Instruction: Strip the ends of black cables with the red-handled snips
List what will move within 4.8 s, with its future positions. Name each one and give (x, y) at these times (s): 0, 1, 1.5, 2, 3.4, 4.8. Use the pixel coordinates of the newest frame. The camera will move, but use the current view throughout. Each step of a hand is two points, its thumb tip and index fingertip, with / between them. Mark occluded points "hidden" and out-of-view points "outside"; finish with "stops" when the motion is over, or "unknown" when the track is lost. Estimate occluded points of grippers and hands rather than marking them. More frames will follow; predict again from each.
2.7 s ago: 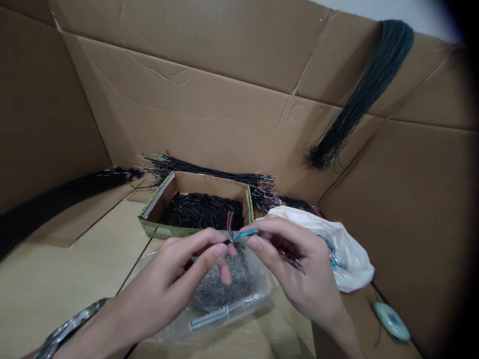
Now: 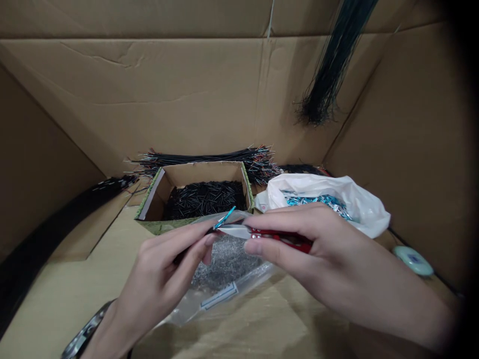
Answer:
red-handled snips: (269, 235) (274, 236) (272, 234) (265, 236) (255, 229) (258, 220)
black cable: (187, 251) (190, 255) (187, 268) (183, 266) (182, 252) (174, 261)
blue foil wrap piece: (225, 217) (234, 225) (240, 245) (239, 245) (229, 225) (231, 230)
left hand: (208, 242)/(223, 230) (219, 243)/(228, 270) (219, 265)/(230, 285) (219, 263)/(230, 287) (214, 245)/(226, 265) (212, 249)/(218, 275)
right hand: (244, 244)/(241, 253) (255, 243)/(245, 257) (259, 259)/(245, 263) (260, 252)/(242, 254) (260, 238)/(249, 248) (236, 236)/(223, 223)

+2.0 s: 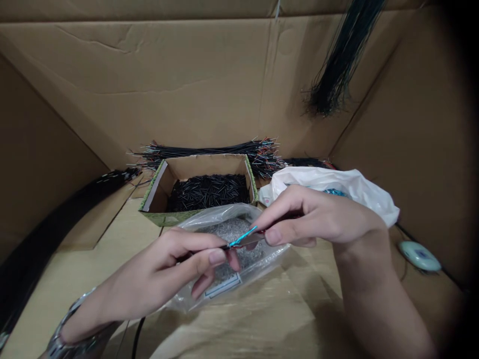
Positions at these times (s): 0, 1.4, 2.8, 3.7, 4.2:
red-handled snips: (271, 227) (261, 220) (264, 211) (277, 230) (289, 235)
black cable: (187, 256) (186, 243) (178, 251) (184, 248) (185, 248)
blue foil wrap piece: (243, 236) (233, 216) (235, 221) (233, 217) (234, 216)
left hand: (223, 253)/(234, 278) (218, 236)/(229, 256) (216, 240)/(222, 265) (215, 237)/(224, 253) (216, 237)/(223, 250)
right hand: (266, 243)/(246, 245) (265, 229)/(254, 239) (241, 227)/(228, 214) (249, 236)/(257, 255) (256, 242)/(260, 256)

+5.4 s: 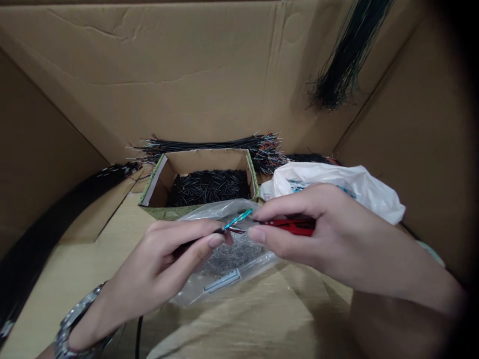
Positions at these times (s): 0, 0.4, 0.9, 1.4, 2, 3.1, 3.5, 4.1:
red-handled snips: (278, 225) (276, 220) (258, 208) (259, 211) (264, 221) (331, 169) (269, 308) (230, 219)
black cable: (183, 248) (188, 242) (185, 247) (184, 246) (179, 251) (164, 283) (207, 276) (181, 184)
blue foil wrap piece: (238, 219) (237, 213) (233, 219) (237, 221) (234, 231) hidden hidden hidden
left hand: (218, 239)/(216, 259) (217, 232)/(211, 258) (219, 234)/(230, 261) (221, 235)/(227, 250) (213, 240)/(227, 243) (207, 205)/(208, 240) unknown
right hand: (246, 230)/(267, 253) (250, 225)/(270, 247) (234, 234)/(227, 220) (229, 233)/(229, 232) (238, 244)/(234, 235) (314, 172)/(318, 178) (241, 297)/(233, 261) (181, 229)/(210, 246)

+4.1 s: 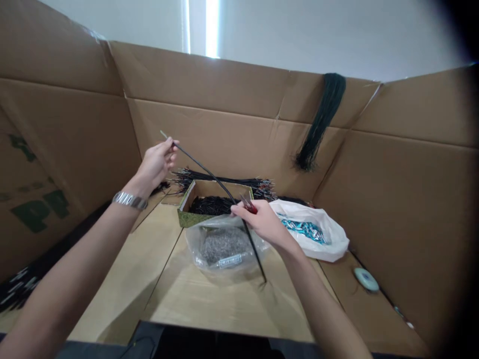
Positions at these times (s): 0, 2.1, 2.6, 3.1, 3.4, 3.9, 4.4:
red-handled snips: (249, 206) (292, 212) (264, 214) (240, 215) (221, 270) hidden hidden
black cable: hidden (216, 214) (178, 178) (150, 152) (178, 160) (160, 159) (209, 197)
right hand: (234, 205)/(238, 219) (277, 207)/(286, 227) unknown

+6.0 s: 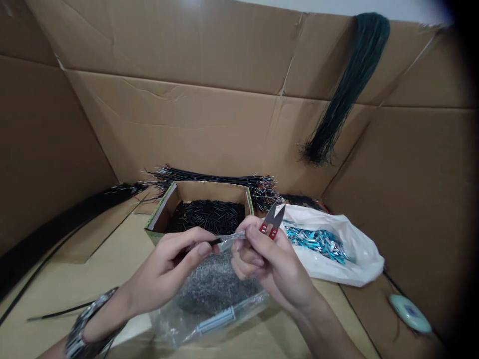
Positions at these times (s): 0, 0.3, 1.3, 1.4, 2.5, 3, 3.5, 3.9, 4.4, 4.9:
red-handled snips: (269, 227) (269, 233) (275, 253) (273, 250) (262, 252) (269, 250) (280, 255) (271, 255) (262, 253) (278, 261)
black cable: (181, 256) (182, 255) (180, 298) (182, 304) (173, 278) (185, 284) (182, 290) (177, 304) (182, 284) (178, 285)
left hand: (208, 246)/(219, 253) (206, 245)/(212, 262) (209, 266)/(190, 311) (210, 269)/(194, 311) (200, 257)/(198, 283) (199, 259)/(192, 299) (201, 255)/(186, 298) (204, 263)/(185, 310) (214, 273)/(217, 292) (207, 265)/(201, 301)
right hand: (247, 225)/(241, 247) (242, 235)/(239, 252) (229, 264)/(223, 263) (237, 264)/(223, 266) (228, 247)/(218, 247) (227, 265)/(230, 265) (229, 251)/(232, 235) (219, 281)/(218, 266) (224, 247)/(223, 242) (231, 273)/(234, 256)

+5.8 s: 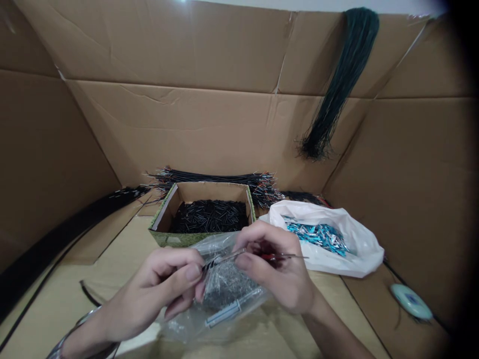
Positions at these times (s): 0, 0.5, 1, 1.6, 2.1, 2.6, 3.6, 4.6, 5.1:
red-handled snips: (271, 257) (265, 252) (247, 267) (237, 265) (241, 264) (245, 263) (248, 254) (239, 250) (264, 235)
black cable: (178, 295) (173, 273) (159, 299) (168, 287) (156, 306) (154, 298) (156, 317) (178, 302) (179, 307)
left hand: (201, 264)/(195, 302) (205, 261)/(204, 289) (201, 282)/(175, 320) (206, 281)/(180, 296) (202, 260)/(181, 288) (200, 280)/(187, 316) (183, 254)/(164, 290) (194, 266)/(188, 303) (205, 263)/(215, 272)
right hand: (230, 265)/(227, 259) (221, 261)/(223, 256) (208, 281)/(213, 277) (198, 306)/(212, 288) (196, 293)/(206, 279) (198, 291)/(206, 280) (215, 275)/(222, 272) (206, 268)/(220, 280) (231, 242)/(236, 251)

